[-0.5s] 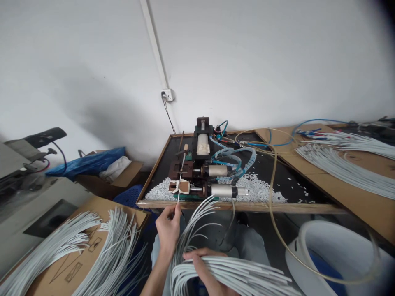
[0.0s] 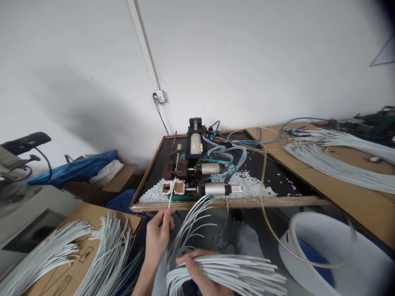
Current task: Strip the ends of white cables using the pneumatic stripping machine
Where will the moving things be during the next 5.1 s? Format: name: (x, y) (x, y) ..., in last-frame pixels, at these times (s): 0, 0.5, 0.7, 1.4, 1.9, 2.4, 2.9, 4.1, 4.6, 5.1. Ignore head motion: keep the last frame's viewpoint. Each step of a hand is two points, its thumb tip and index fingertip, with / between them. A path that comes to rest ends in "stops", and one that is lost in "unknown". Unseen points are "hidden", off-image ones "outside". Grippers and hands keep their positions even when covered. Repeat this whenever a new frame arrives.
bundle of white cables: (210, 268) (213, 271) (215, 270) (215, 269) (213, 268) (213, 265) (211, 263) (214, 259) (212, 262) (213, 268)
single white cable: (169, 206) (198, 221) hidden hidden hidden hidden hidden hidden hidden hidden
single white cable: hidden hidden hidden (207, 258) (170, 205) (173, 198) (173, 197) (172, 204) hidden hidden
left hand: (170, 210)/(176, 213) (194, 244)/(202, 228) (192, 256)/(200, 230) (204, 260)/(210, 262) (172, 211)/(175, 216) (175, 200)/(178, 204) (176, 198)/(179, 202) (174, 207)/(174, 203) (193, 238)/(200, 226) (205, 260)/(212, 262)
right hand: (186, 254)/(179, 263) (185, 260)/(178, 266) (187, 258)/(179, 265) (186, 261)/(185, 257) (191, 251)/(183, 257) (191, 248)/(183, 251) (192, 246)/(184, 250) (193, 243)/(186, 252) (187, 251)/(185, 252) (190, 247)/(179, 249)

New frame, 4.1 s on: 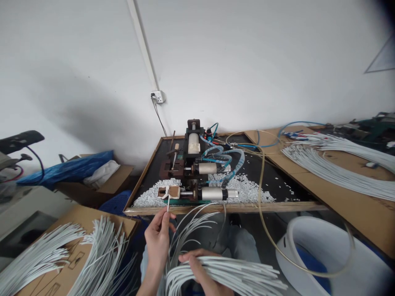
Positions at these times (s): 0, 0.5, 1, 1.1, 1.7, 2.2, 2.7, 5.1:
bundle of white cables: (210, 270) (207, 273) (208, 279) (208, 278) (206, 280) (206, 279) (206, 278) (207, 284)
single white cable: hidden hidden (201, 269) (199, 261) (175, 222) (166, 220) (165, 210) hidden
left hand: (169, 213)/(170, 208) (188, 247)/(196, 233) (201, 271)/(208, 273) (194, 263)/(201, 267) (170, 230)/(175, 236) (166, 230)/(169, 227) (168, 216)/(170, 216) (168, 248)/(174, 241)
right hand: (188, 252)/(180, 261) (182, 260)/(179, 261) (185, 256)/(173, 257) (176, 266)/(174, 258) (181, 265)/(171, 271) unknown

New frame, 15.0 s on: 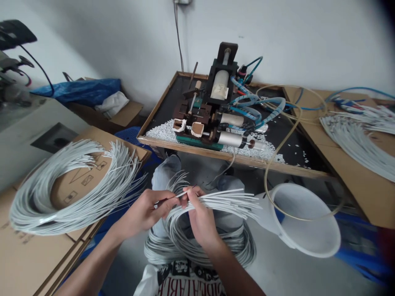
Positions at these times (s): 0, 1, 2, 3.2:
bundle of white cables: (207, 203) (207, 202) (207, 198) (211, 185)
single white cable: (180, 195) (180, 192) (180, 189) (191, 174)
left hand: (177, 201)/(177, 210) (176, 199)/(173, 210) (176, 194)/(175, 204) (188, 172)/(188, 175)
right hand: (191, 189)/(187, 195) (191, 190)/(187, 191) (190, 186)/(185, 189) (199, 174)/(191, 175)

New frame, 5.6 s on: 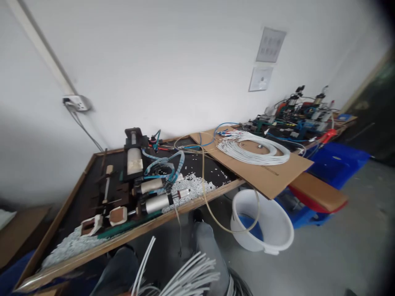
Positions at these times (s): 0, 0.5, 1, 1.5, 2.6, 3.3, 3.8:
bundle of white cables: hidden hidden (173, 294) (172, 275) (172, 277) outside (162, 295)
single white cable: hidden hidden (106, 257) (105, 243) (100, 258) hidden hidden
single white cable: hidden hidden hidden hidden hidden (145, 286) outside

